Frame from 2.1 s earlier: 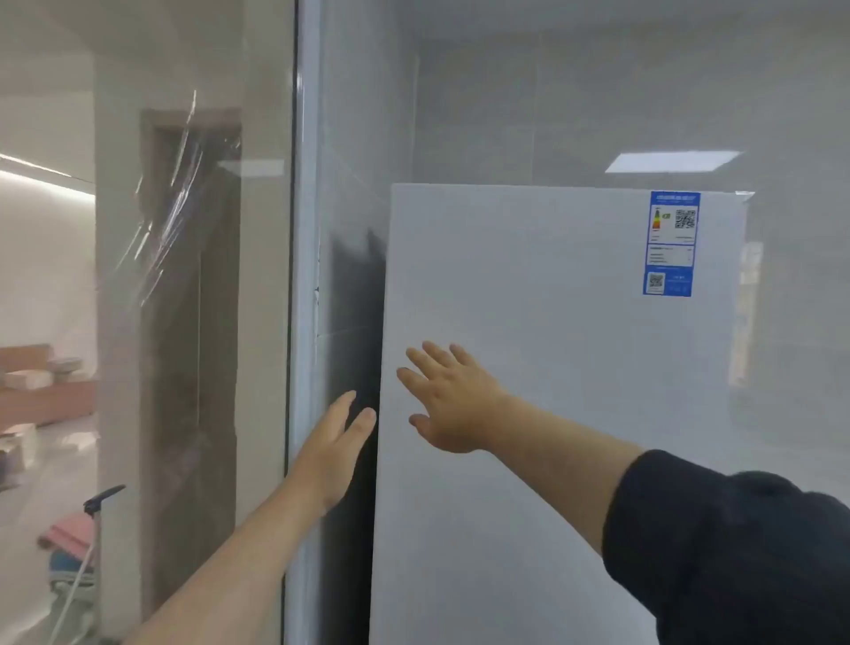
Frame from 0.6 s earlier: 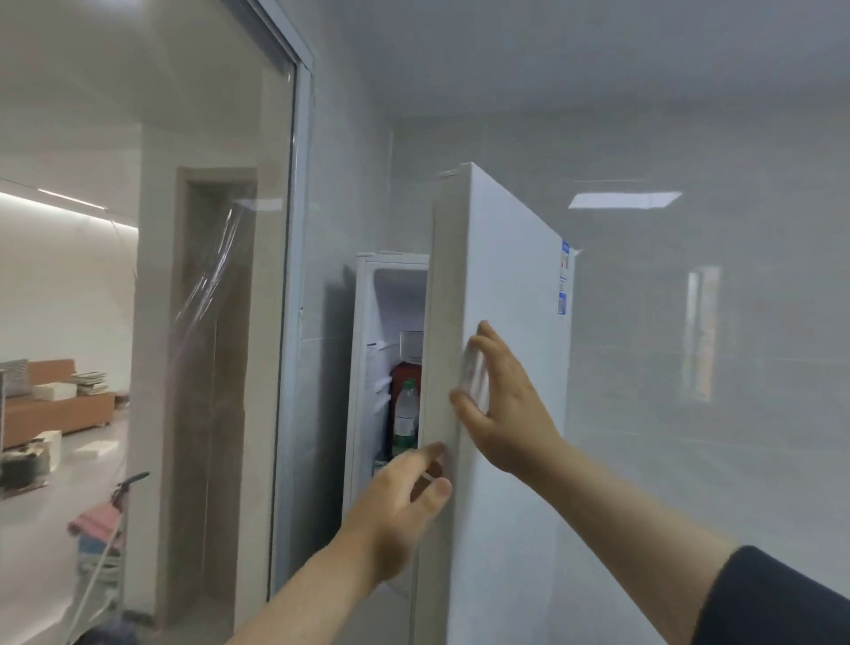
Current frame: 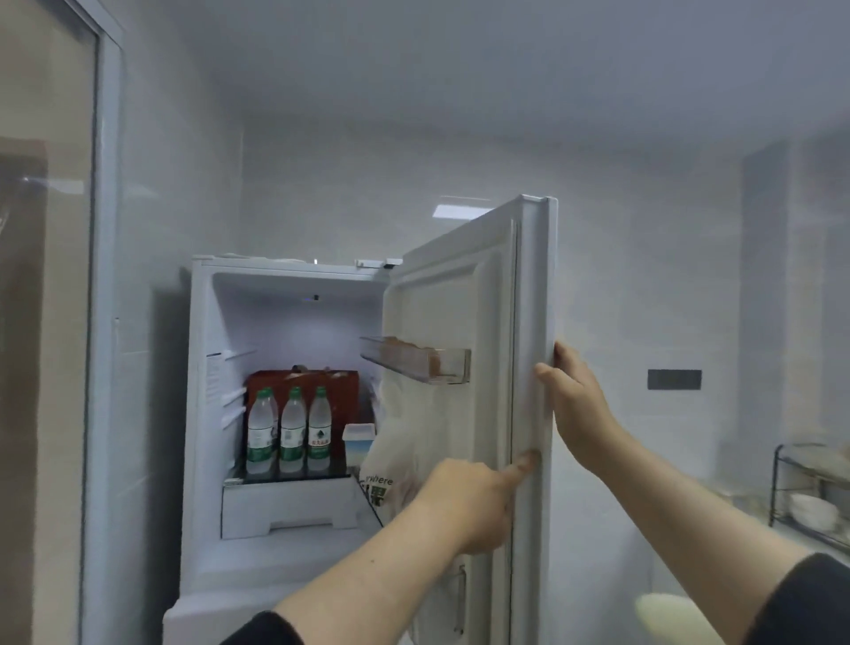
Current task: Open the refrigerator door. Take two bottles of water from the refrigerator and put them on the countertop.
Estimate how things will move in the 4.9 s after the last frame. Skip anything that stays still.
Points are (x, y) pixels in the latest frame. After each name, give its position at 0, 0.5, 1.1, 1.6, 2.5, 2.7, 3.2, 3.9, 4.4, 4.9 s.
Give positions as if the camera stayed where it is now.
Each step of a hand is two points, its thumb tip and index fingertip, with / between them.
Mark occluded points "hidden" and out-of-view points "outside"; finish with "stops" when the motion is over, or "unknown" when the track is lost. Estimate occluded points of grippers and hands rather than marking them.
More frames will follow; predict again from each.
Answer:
white refrigerator door: (465, 432) (491, 417) (519, 404) stops
green-capped water bottle: (262, 435) (262, 435) (262, 435) (262, 435) (260, 416) (253, 401) (324, 399) outside hidden hidden
green-capped water bottle: (294, 434) (294, 434) (294, 434) (294, 434) (287, 417) (285, 402) (364, 408) hidden hidden hidden
left hand: (506, 483)/(541, 435) (455, 494)/(461, 424) (196, 385)/(184, 342) (249, 393)/(236, 379) (274, 408)/(262, 398) (270, 394)/(254, 378) (338, 396)/(335, 364) outside unknown
right hand: (537, 369)/(524, 354) (508, 376)/(533, 322) (286, 377)/(315, 342) (270, 395)/(297, 381) (273, 409)/(291, 395) (273, 392)/(287, 378) (344, 381)/(368, 365) unknown

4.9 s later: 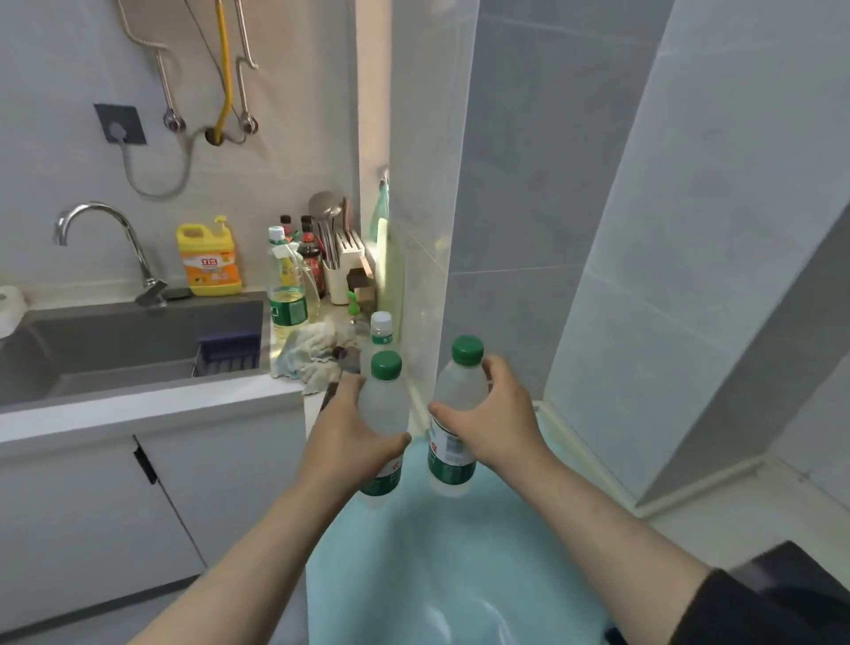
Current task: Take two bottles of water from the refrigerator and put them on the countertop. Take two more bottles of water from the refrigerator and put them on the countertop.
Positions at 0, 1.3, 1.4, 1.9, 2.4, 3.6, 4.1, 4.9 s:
green-capped water bottle: (382, 426) (387, 444) (387, 444) (387, 444) hidden hidden hidden hidden
green-capped water bottle: (457, 416) (439, 441) stops
left hand: (414, 436)/(379, 382) (362, 334)/(319, 275) (320, 291)/(275, 206) unknown
right hand: (427, 404)/(464, 361) (417, 324)/(445, 280) (404, 282)/(424, 222) unknown

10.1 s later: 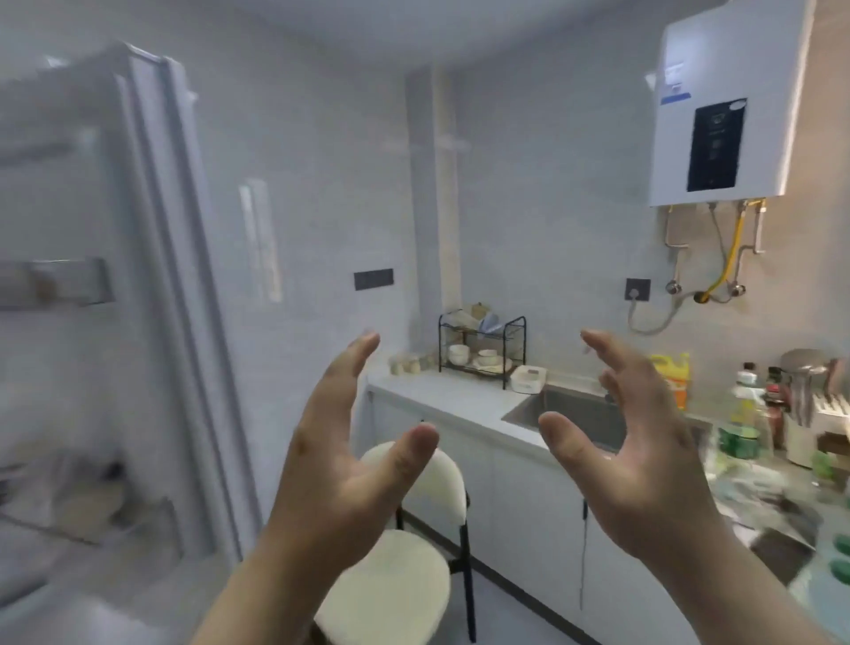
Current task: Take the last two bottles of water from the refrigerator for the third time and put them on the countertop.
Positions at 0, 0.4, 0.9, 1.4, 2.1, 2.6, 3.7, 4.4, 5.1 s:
green-capped water bottle: hidden outside outside outside outside outside outside (396, 478) (803, 526)
right hand: (549, 426)/(579, 327) outside unknown

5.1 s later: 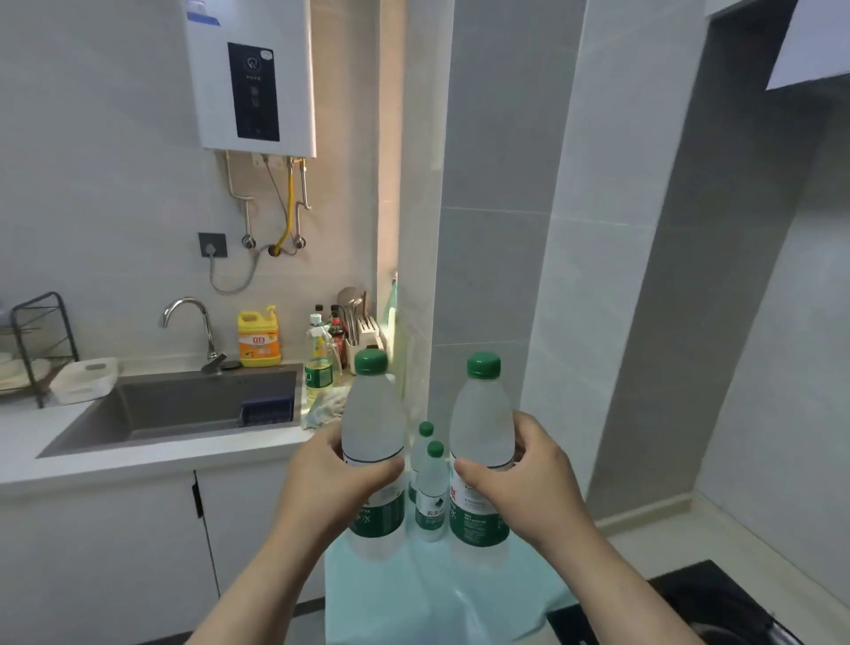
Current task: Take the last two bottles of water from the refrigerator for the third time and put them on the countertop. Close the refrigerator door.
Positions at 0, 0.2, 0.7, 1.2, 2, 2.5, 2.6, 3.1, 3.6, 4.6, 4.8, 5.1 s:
green-capped water bottle: (375, 455) (394, 469) (393, 516) (394, 522) (364, 468) hidden hidden hidden hidden hidden hidden hidden
green-capped water bottle: (481, 459) (466, 466) (446, 510) (442, 515) hidden hidden hidden hidden hidden hidden hidden hidden
left hand: (404, 467)/(383, 431) (419, 480)/(396, 453) (413, 523)/(392, 505) (415, 532)/(391, 511) (191, 324)/(140, 243) unknown
right hand: (455, 465)/(479, 422) (449, 474)/(468, 442) (433, 518)/(450, 493) (428, 527)/(449, 499) (302, 320)/(322, 268) outside outside unknown

